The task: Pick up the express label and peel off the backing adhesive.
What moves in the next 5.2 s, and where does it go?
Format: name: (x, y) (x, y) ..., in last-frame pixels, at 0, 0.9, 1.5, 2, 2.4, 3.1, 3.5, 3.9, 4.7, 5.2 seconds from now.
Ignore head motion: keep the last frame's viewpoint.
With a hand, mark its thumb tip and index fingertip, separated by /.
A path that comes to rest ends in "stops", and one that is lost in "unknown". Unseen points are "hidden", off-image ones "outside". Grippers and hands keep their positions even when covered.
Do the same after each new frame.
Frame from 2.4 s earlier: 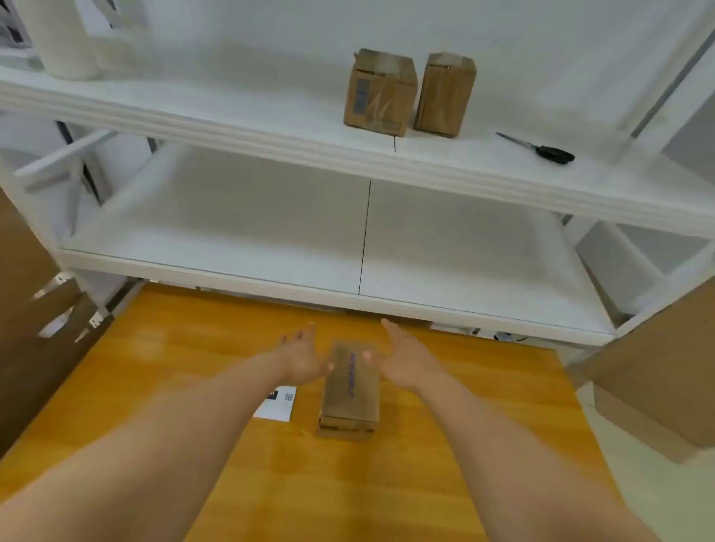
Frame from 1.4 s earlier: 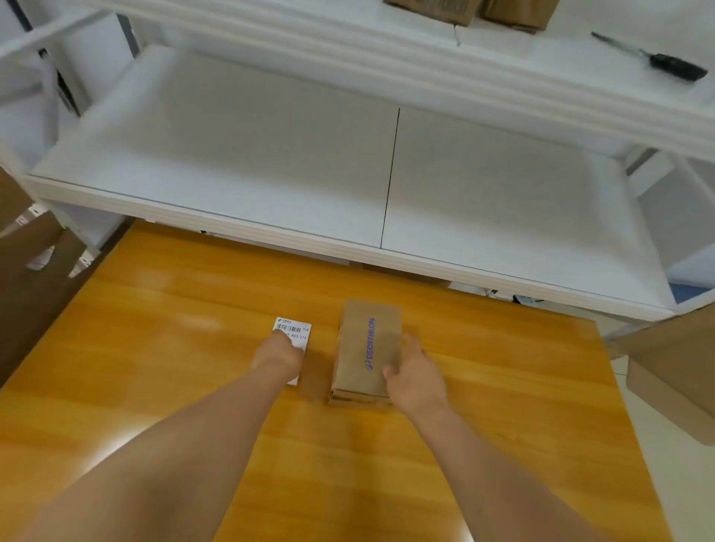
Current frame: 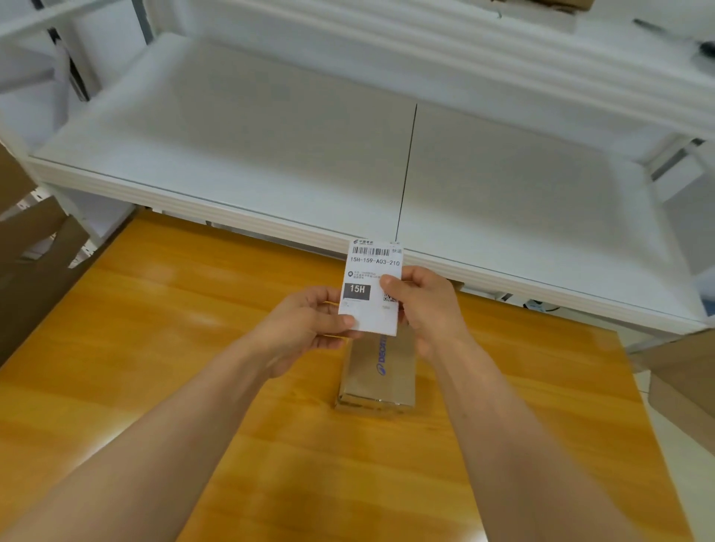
white printed shipping label: (372, 286) (431, 247) (484, 170) (512, 138) (504, 144) (498, 162) (457, 208) (460, 204) (469, 232) (467, 197)
left hand: (354, 321)/(356, 303) (400, 287)/(399, 286) (410, 236)/(416, 212) (468, 227)/(444, 190) (471, 230)/(440, 185) (457, 221)/(423, 175) (454, 215)/(411, 175) (454, 219)/(412, 176) (454, 194)/(450, 208) (431, 220)/(433, 218)
right hand: (385, 279)/(384, 277) (433, 247)/(432, 240) (464, 205)/(462, 195) (479, 179)/(480, 165) (469, 184)/(478, 161) (502, 178)/(523, 188) (483, 168)/(481, 174) (461, 190)/(455, 203) (469, 182)/(457, 198) (495, 173)/(476, 184)

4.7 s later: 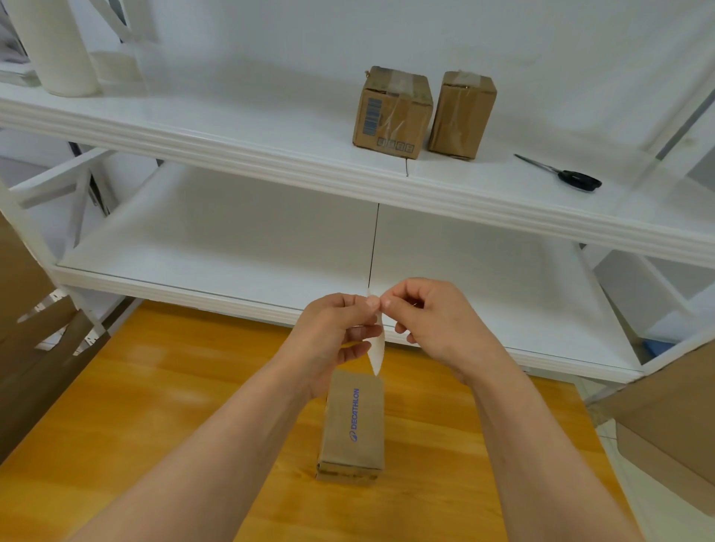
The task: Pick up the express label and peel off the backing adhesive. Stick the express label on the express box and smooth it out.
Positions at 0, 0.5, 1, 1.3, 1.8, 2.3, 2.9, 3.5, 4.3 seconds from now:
white printed shipping label: (377, 335) (378, 311) (369, 309) (352, 299) (338, 307) (351, 323) (357, 344) (367, 359) (364, 370)
white label backing paper: hidden (378, 351) (369, 348) (358, 349) (343, 352) (329, 354) (299, 336) (265, 399) (288, 415)
left hand: (377, 301)/(379, 309) (367, 317)/(368, 316) (352, 329)/(355, 320) (326, 311)/(337, 302) (349, 318)/(374, 320) (332, 326)/(341, 321) (277, 331)/(277, 335) (245, 422)/(248, 415) (341, 355)/(344, 363)
right hand: (384, 295)/(379, 305) (404, 286)/(393, 293) (401, 286)/(393, 295) (381, 307)/(382, 305) (373, 326)/(369, 315) (384, 337)/(381, 333) (394, 357)/(391, 355) (397, 369)/(394, 368) (391, 385)/(388, 383)

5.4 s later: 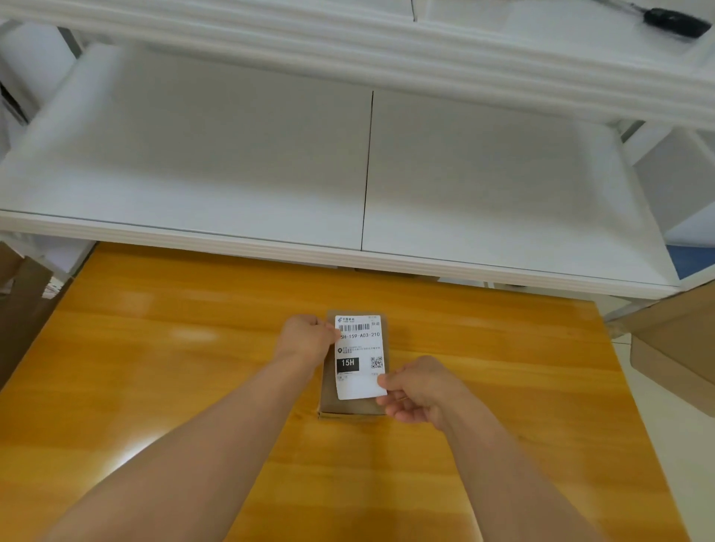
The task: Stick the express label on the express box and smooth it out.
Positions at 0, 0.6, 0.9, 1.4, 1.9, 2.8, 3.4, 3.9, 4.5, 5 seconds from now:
left hand: (339, 331)/(334, 333) (342, 331)/(333, 333) (348, 333)/(335, 333) (353, 341)/(335, 334) (362, 347)/(335, 334) (362, 350)/(326, 337) (362, 357)/(324, 338) (346, 364)/(325, 343) (356, 372)/(335, 308) (356, 362)/(340, 315)
right hand: (378, 385)/(385, 388) (377, 384)/(379, 388) (376, 384)/(379, 388) (377, 387)/(378, 389) (377, 386)/(379, 387) (377, 390)/(381, 391) (366, 357)/(367, 359) (370, 360)/(362, 359) (354, 363)/(387, 304) (357, 364)/(383, 316)

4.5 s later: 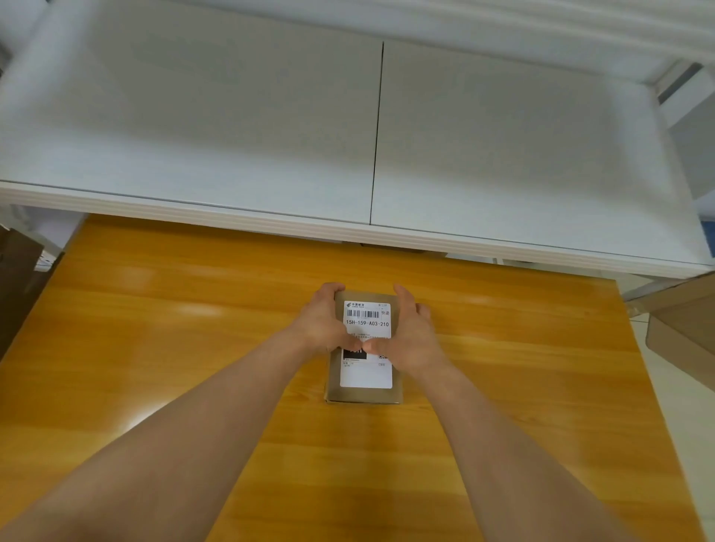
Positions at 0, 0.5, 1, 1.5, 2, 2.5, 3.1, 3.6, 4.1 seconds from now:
brown Decathlon cardboard box: (365, 348) (366, 349) (365, 352) (364, 366) (366, 365) (367, 369) (367, 357) stops
white printed shipping label: (366, 344) (367, 346) (366, 351) (363, 364) (367, 362) (368, 364) (367, 352) (369, 346) (370, 347)
left hand: (365, 356)/(342, 287) (365, 345)/(347, 295) (350, 319)/(344, 303) (379, 341)/(350, 318) (360, 315)/(353, 313) (363, 317)/(358, 315) (364, 333)/(334, 317) (363, 340)/(336, 326) (371, 354)/(337, 333)
right hand: (363, 345)/(399, 283) (366, 347)/(393, 295) (377, 319)/(392, 302) (363, 328)/(374, 310) (384, 309)/(379, 306) (387, 315)/(385, 310) (361, 345)/(400, 296) (369, 341)/(391, 336) (367, 348)/(390, 341)

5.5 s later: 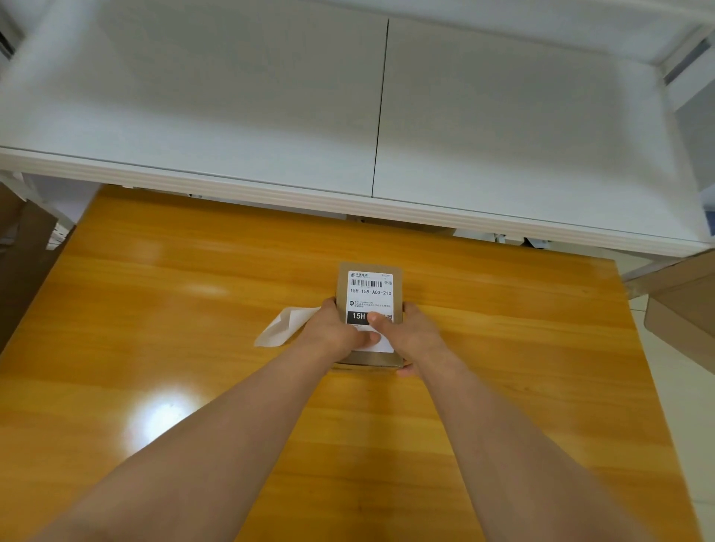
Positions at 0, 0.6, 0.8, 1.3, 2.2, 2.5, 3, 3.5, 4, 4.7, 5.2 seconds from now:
left hand: (381, 338)/(349, 307) (380, 340)/(354, 308) (378, 339)/(354, 307) (388, 346)/(341, 293) (336, 276)/(329, 302) (380, 305)/(344, 254) (364, 275)/(352, 265) (364, 274)/(352, 263) (363, 273)/(352, 264) (360, 309)/(340, 298) (359, 317)/(342, 295)
right hand: (369, 315)/(388, 309) (380, 348)/(389, 302) (384, 360)/(388, 303) (369, 319)/(388, 308) (373, 321)/(383, 309) (374, 320)/(383, 308) (368, 321)/(403, 290) (365, 305)/(381, 263) (381, 285)/(397, 251) (363, 302)/(381, 308) (372, 344)/(380, 308)

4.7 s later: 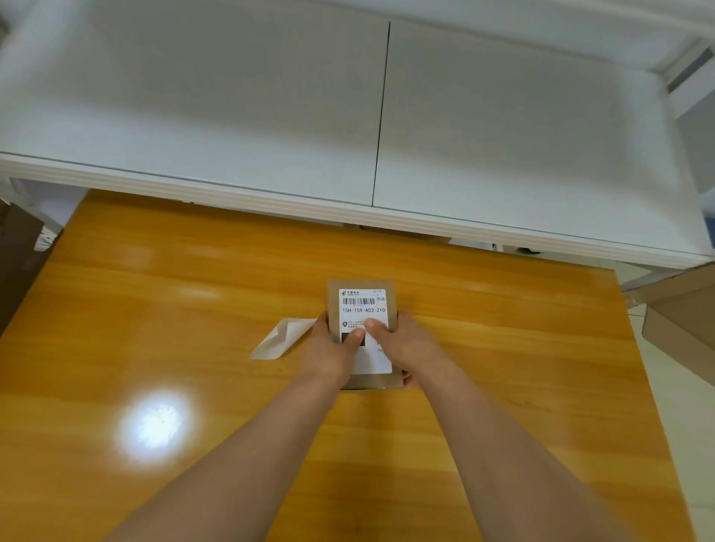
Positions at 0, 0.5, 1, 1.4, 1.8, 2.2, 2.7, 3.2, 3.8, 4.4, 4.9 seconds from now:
left hand: (360, 325)/(339, 311) (359, 333)/(341, 309) (355, 387)/(345, 317) (357, 381)/(350, 323) (355, 329)/(324, 321) (357, 333)/(329, 333) (359, 313)/(321, 316) (351, 301)/(325, 303) (339, 292)/(340, 283) (355, 361)/(344, 336) (353, 355)/(346, 328)
right hand: (364, 317)/(381, 322) (372, 361)/(380, 323) (371, 361)/(381, 320) (373, 368)/(384, 327) (375, 336)/(382, 330) (369, 335)/(388, 338) (362, 311)/(386, 325) (379, 290)/(391, 310) (388, 292)/(391, 286) (366, 360)/(377, 346) (374, 346)/(384, 335)

